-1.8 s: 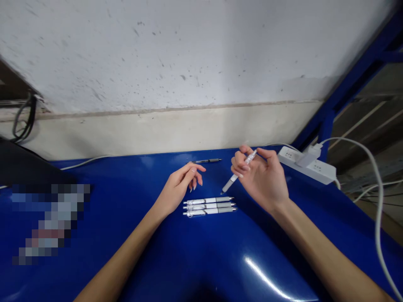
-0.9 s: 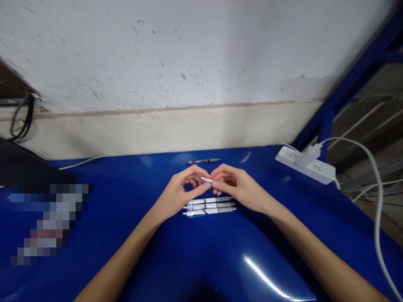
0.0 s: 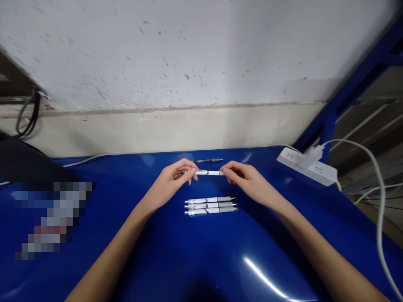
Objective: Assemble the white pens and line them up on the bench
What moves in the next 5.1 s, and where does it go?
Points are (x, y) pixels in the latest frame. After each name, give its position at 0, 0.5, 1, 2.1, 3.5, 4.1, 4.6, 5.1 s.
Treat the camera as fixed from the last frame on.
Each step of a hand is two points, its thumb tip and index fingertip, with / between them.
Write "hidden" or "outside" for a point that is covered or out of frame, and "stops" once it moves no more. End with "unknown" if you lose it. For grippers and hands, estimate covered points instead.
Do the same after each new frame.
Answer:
white pen with grey grip: (209, 173) (210, 192) (210, 196) stops
clear dark pen barrel: (204, 161) (204, 161) (204, 161) (204, 161) (206, 175) stops
dark pen grip section: (216, 160) (216, 160) (216, 160) (216, 160) (215, 174) (214, 176) (219, 176) (220, 177)
left hand: (197, 170)/(198, 173) (204, 191)/(206, 193) (203, 195)/(206, 196) (194, 172)/(193, 161) (202, 175)/(204, 178) (200, 177)/(203, 186) stops
right hand: (223, 169)/(221, 177) (217, 190)/(219, 195) (217, 191)/(219, 196) (221, 170)/(219, 163) (218, 173)/(216, 183) (216, 177)/(214, 181) (216, 179)/(214, 177) (213, 180)/(211, 178)

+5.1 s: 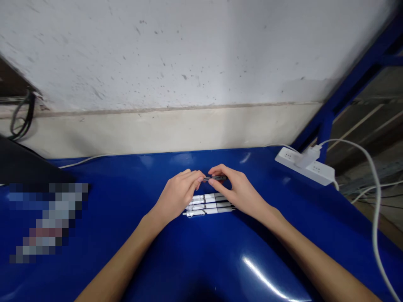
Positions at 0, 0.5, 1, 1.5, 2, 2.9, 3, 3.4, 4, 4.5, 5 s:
clear dark pen barrel: (205, 179) (205, 179) (205, 178) (204, 176) (202, 172) (201, 175) (202, 175) (198, 171) (197, 170) (199, 173) (199, 173)
dark pen grip section: (219, 178) (218, 177) (220, 177) (222, 171) (231, 161) (221, 182) (224, 183) (237, 179) (238, 176) (232, 171) (231, 172)
thin black ink refill: hidden hidden hidden (211, 174) (215, 168) (212, 173) (214, 172) (216, 167) (215, 161) (211, 159) (209, 161)
left hand: (200, 179)/(201, 189) (200, 178)/(202, 189) (201, 177)/(202, 187) (199, 176)/(203, 183) (200, 176)/(210, 171) (203, 177)/(211, 175) (204, 178)/(212, 173) (200, 174)/(207, 170) (198, 172)/(204, 169) (198, 176)/(206, 172) (197, 177)/(207, 173)
right hand: (211, 181)/(209, 178) (214, 180)/(209, 180) (214, 179)/(208, 175) (218, 174)/(213, 174) (225, 162)/(224, 160) (218, 167)/(218, 181) (220, 163)/(220, 180) (231, 155)/(233, 175) (235, 153)/(236, 171) (229, 159)/(227, 161) (227, 161)/(226, 161)

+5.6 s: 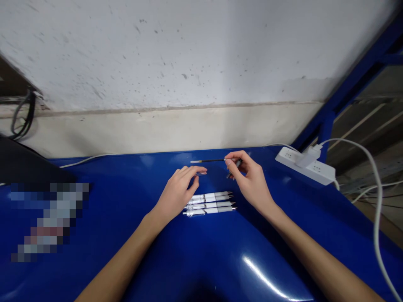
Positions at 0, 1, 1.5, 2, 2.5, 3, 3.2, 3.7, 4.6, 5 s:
clear dark pen barrel: (200, 174) (202, 176) (203, 177) (203, 178) (194, 171) (197, 165) hidden hidden (195, 170) (195, 172)
dark pen grip section: (232, 171) (233, 170) (232, 171) (234, 174) (240, 176) (238, 167) (243, 164) (247, 162) (232, 171) (232, 171)
thin black ink refill: (209, 161) (208, 165) (207, 167) (209, 170) (233, 161) (233, 161) (233, 161) (234, 161) (209, 166) (208, 169)
left hand: (198, 176)/(208, 172) (200, 179)/(210, 174) (201, 180)/(210, 176) (202, 181)/(211, 177) (197, 173)/(204, 167) (203, 165)/(211, 161) (226, 160)/(236, 156) (225, 159)/(226, 163) (204, 169)/(207, 169) (205, 171)/(208, 171)
right hand: (227, 161)/(225, 161) (224, 164)/(223, 166) (223, 164)/(222, 167) (224, 163)/(227, 174) (233, 154)/(235, 170) (234, 155)/(234, 166) (243, 152)/(242, 163) (242, 153)/(242, 159) (225, 163)/(224, 168) (223, 165)/(223, 169)

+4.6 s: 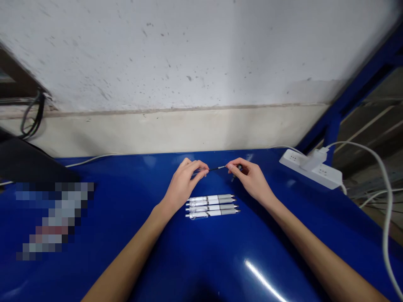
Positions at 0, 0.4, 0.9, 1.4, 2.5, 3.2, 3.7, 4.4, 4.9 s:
dark pen grip section: (236, 173) (236, 174) (237, 172) (238, 172) (236, 174) (240, 158) (225, 169) (220, 173) (222, 176)
left hand: (207, 170)/(210, 171) (208, 173)/(211, 173) (207, 172)/(210, 173) (203, 165)/(208, 163) (208, 176)/(209, 172) (202, 170)/(203, 168) (206, 174)/(208, 172) (209, 177)/(211, 173) (211, 179)/(212, 174)
right hand: (228, 165)/(227, 170) (226, 167)/(226, 171) (226, 167)/(226, 171) (230, 161)/(230, 171) (223, 169)/(225, 175) (235, 158)/(235, 157) (222, 171)/(219, 168) (224, 168)/(220, 167) (225, 167)/(221, 169)

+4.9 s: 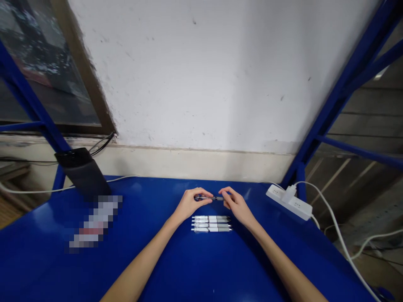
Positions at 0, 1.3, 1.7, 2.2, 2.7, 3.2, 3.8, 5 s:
clear dark pen barrel: (205, 198) (218, 196) (234, 197) (236, 195) (237, 194) (238, 194) (213, 198) (210, 213)
dark pen grip section: (220, 199) hidden (227, 205) (227, 204) (228, 204) (229, 203) hidden (221, 213)
left hand: (212, 200)/(213, 196) (217, 200)/(218, 207) (203, 188)/(208, 194) (204, 190)/(209, 196) (205, 192)/(210, 198) (207, 192)/(212, 197) (214, 198)/(214, 198) (202, 200)/(206, 204)
right hand: (222, 192)/(220, 194) (222, 189)/(217, 195) (243, 179)/(244, 189) (246, 179)/(246, 185) (247, 179)/(245, 184) (248, 180)/(245, 183) (217, 199)/(216, 198) (222, 204)/(218, 206)

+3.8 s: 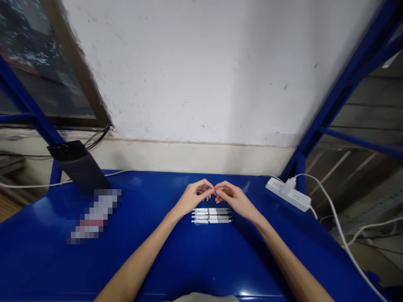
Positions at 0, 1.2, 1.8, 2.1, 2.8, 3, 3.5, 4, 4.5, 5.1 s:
white pen with grey grip: (211, 210) (211, 210) (212, 210) (213, 198) (215, 189) stops
clear dark pen barrel: (213, 190) (210, 206) (210, 206) (211, 194) (214, 186) stops
dark pen grip section: hidden (221, 206) (221, 207) (221, 195) (221, 186) stops
bunch of three white pens: (212, 217) (212, 217) (212, 217) (213, 204) (214, 194) stops
left hand: (215, 190)/(214, 191) (202, 193)/(206, 197) (195, 196)/(199, 189) (197, 185)/(202, 181) (202, 184)/(209, 179) (201, 184)/(207, 180) (200, 183)/(205, 180) (193, 183)/(199, 180) (188, 189)/(193, 190) (154, 181)/(147, 176)
right hand: (218, 191)/(216, 191) (222, 197)/(218, 198) (225, 194)/(220, 189) (225, 183)/(221, 179) (222, 177)/(219, 174) (224, 178)/(220, 175) (225, 180)/(220, 176) (232, 179)/(228, 176) (236, 185)/(231, 185) (236, 187)/(230, 186)

